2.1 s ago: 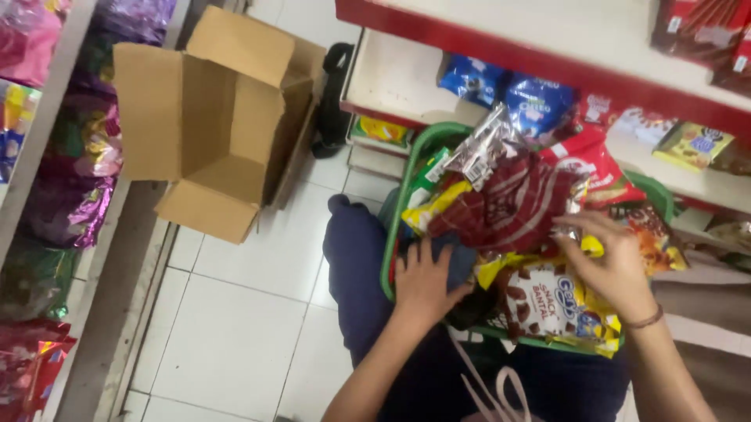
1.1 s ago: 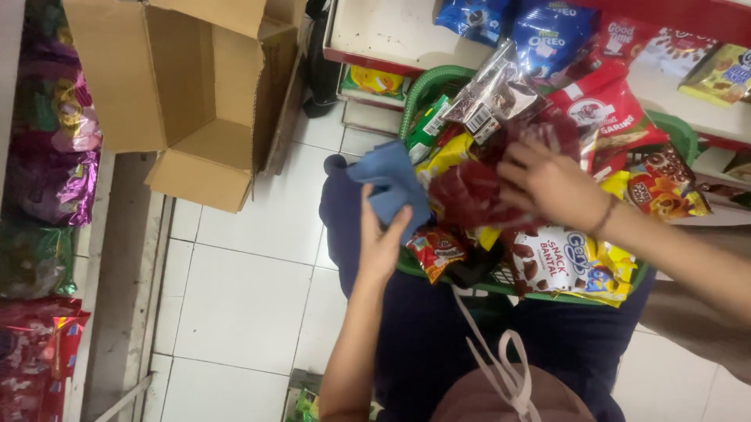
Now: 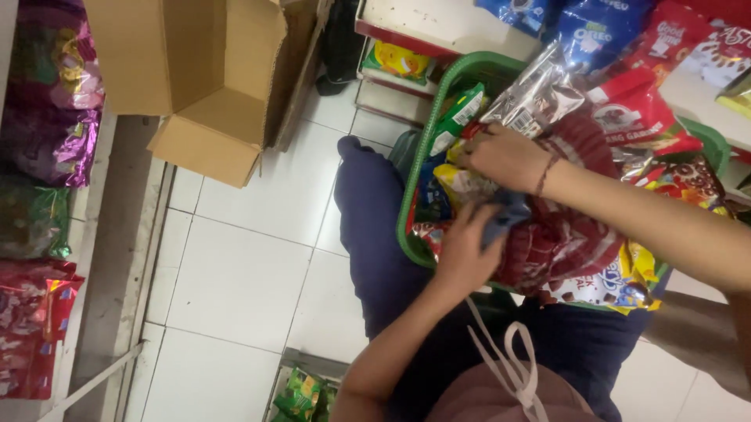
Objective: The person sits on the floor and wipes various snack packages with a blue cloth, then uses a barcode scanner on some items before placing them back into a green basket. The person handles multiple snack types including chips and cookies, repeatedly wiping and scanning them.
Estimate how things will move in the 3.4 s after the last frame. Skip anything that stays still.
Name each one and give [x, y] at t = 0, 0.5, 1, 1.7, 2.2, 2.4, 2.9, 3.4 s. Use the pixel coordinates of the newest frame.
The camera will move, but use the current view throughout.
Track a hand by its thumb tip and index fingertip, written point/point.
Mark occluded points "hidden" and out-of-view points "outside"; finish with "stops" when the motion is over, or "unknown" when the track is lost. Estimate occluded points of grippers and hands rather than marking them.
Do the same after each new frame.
blue cloth: [506, 215] [464, 203] [471, 199] [508, 185] stops
blue Mini Oreo packet: [429, 197] [444, 184] [458, 171] [562, 212] [557, 224] [556, 228] [530, 224] [547, 247]
yellow Kacang Atom bag: [460, 178] hidden hidden [485, 163] stops
left hand: [503, 233]/[500, 206] [463, 212]/[457, 198] [471, 221]/[464, 197] [518, 216]/[517, 189] [541, 234]/[525, 206] [537, 224]/[528, 208] [514, 218]/[512, 210] [533, 235]/[529, 229]
right hand: [476, 164]/[458, 160] [454, 167]/[459, 165] [482, 174]/[458, 157] [604, 237]/[601, 228] [557, 240]/[573, 183] [556, 244]/[560, 205] [745, 230]/outside [535, 271]/[535, 255]

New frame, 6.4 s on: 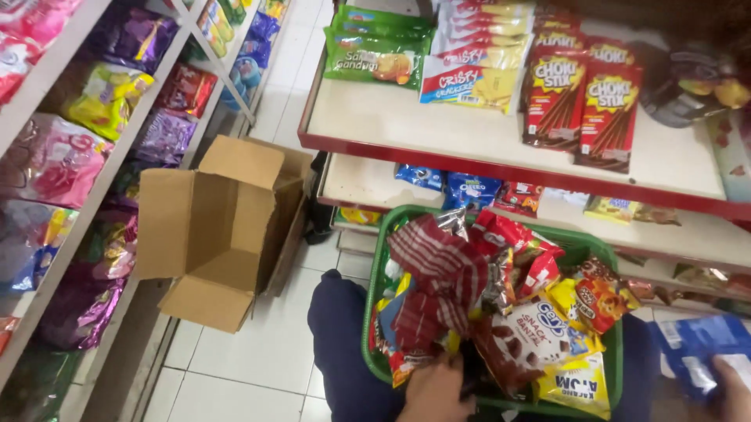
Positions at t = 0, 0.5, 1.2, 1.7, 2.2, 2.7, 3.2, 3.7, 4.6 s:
blue Mini Oreo packet: [708, 352] [652, 322] [593, 313] [619, 334] [651, 360] [580, 341] [482, 330] [369, 190] [394, 185]
black barcode scanner: [469, 366] [443, 352] [529, 418] outside [433, 313] [443, 328] stops
left hand: [471, 400]/[454, 358] [451, 388]/[432, 345] outside/[519, 412] outside/[530, 415] [440, 345]/[419, 313] [518, 404]/[495, 331] [468, 327]/[469, 323] [364, 187]/[359, 181] [390, 176]/[370, 156]
right hand: [721, 349]/[709, 336] [640, 355]/[646, 329] [638, 324]/[604, 287] [660, 344]/[623, 308] [680, 373]/[659, 352] [607, 366]/[579, 325] [492, 363]/[500, 317] [505, 406]/[506, 366] [511, 417]/[504, 371]

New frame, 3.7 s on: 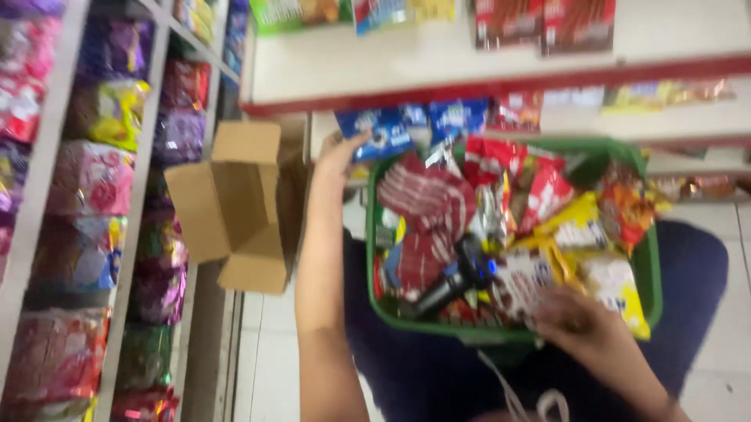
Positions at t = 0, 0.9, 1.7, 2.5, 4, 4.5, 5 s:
blue Mini Oreo packet: [375, 131] [406, 121] [410, 85] stops
green plastic basket: [512, 240] [512, 240] [512, 240] [512, 240] [512, 240] [512, 240] [509, 212]
Gery Snack Bantal bag: [528, 281] [528, 281] [528, 281] [527, 253] [520, 229] [683, 273] [683, 273]
yellow Kacang Atom bag: [613, 293] [613, 293] [613, 293] [568, 265] [591, 227] [732, 258] [732, 258]
left hand: [367, 130]/[363, 124] [399, 112]/[374, 94] [524, 322]/[533, 267] [524, 279]/[539, 218] [527, 256]/[504, 217] [441, 216]/[424, 186] [375, 206]/[370, 188]
right hand: [544, 330]/[544, 290] [554, 339]/[544, 295] [593, 284]/[591, 266] [545, 288]/[552, 230] [606, 223]/[637, 221] [624, 220]/[649, 205] [612, 191]/[620, 189]

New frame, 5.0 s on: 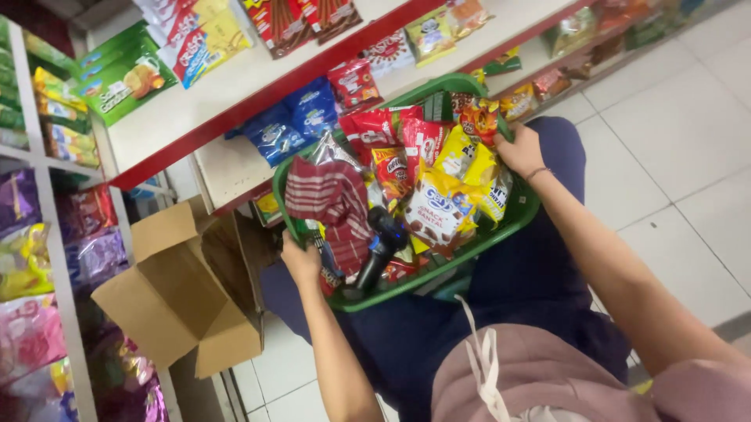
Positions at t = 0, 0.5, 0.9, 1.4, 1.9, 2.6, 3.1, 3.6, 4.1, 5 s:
green plastic basket: [406, 193] [460, 205] [468, 192] [512, 169] [510, 160] [522, 144] [511, 153] [515, 141] [514, 153] [498, 156]
left hand: [309, 239]/[297, 226] [357, 239]/[344, 225] [363, 226]/[351, 213] [411, 215]/[395, 203] [414, 226]/[394, 214] [411, 205]/[400, 192] [410, 215]/[399, 202] [410, 197]/[396, 181] [410, 202]/[398, 188] [404, 198]/[390, 188]
right hand: [498, 135]/[505, 130] [570, 152]/[576, 150] [576, 135]/[582, 132] [625, 103]/[625, 104] [620, 100]/[628, 98] [631, 102]/[638, 104] [614, 102]/[619, 101] [620, 96]/[623, 95] [614, 106]/[618, 104] [592, 104]/[598, 104]

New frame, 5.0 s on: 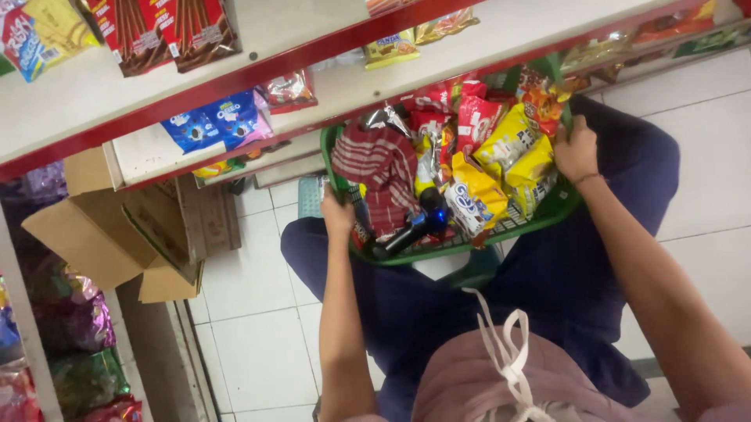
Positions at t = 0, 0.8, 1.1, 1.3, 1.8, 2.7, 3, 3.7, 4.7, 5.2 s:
red striped cloth: [377, 172] [377, 172] [377, 172] [377, 172] [377, 172] [377, 172] [357, 179] [347, 193] [240, 234] [362, 168]
green plastic basket: [451, 164] [450, 162] [454, 157] [453, 157] [454, 153] [461, 142] [459, 158] stops
yellow Kacang Atom bag: hidden hidden hidden hidden hidden hidden hidden [379, 191] [383, 208] [450, 146]
left hand: [346, 196]/[333, 183] [338, 213]/[325, 198] [342, 203]/[330, 189] [341, 201]/[330, 185] [343, 200]/[332, 185] [476, 248]/[477, 192] [430, 189]/[415, 147] [370, 215]/[355, 206] [245, 243]/[232, 248] [392, 195]/[371, 169]
right hand: [560, 125]/[566, 125] [569, 133]/[578, 134] [572, 130]/[580, 128] [573, 131]/[581, 127] [573, 130]/[588, 118] [577, 126]/[591, 109] [574, 130]/[586, 116] [391, 176]/[376, 157] [414, 221]/[392, 197] [437, 167]/[460, 145]

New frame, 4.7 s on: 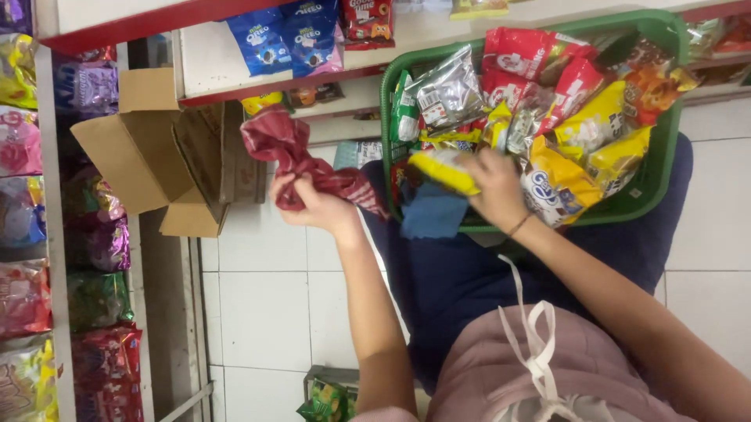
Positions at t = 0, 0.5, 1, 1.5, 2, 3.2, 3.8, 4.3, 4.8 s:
blue cloth: [433, 212] [433, 212] [433, 212] [433, 212] [433, 212] [460, 220] [631, 167] [631, 203] [628, 194]
red striped cloth: [303, 166] [443, 121] [462, 160] [462, 160] [462, 160] [477, 164] [618, 152] stops
yellow Kacang Atom bag: [446, 171] [538, 114] [502, 127] [529, 106] [531, 119] stops
red Choki Stix packet: hidden [402, 187] [429, 157] [426, 162] [453, 178] [579, 166] [594, 194] [660, 165] [693, 163]
left hand: [307, 176]/[295, 177] [464, 156]/[449, 125] [393, 173]/[378, 160] [377, 163]/[375, 161] [434, 132]/[433, 121] [413, 216]/[412, 189] [558, 209]/[568, 155] [565, 232]/[613, 204] [584, 244]/[608, 192]
right hand: [474, 190]/[460, 159] [516, 136]/[551, 114] [515, 152]/[530, 118] [524, 144]/[507, 108] [460, 188]/[450, 146] [573, 169]/[572, 139] [588, 173]/[569, 153] [678, 159]/[592, 145] [646, 184]/[589, 152]

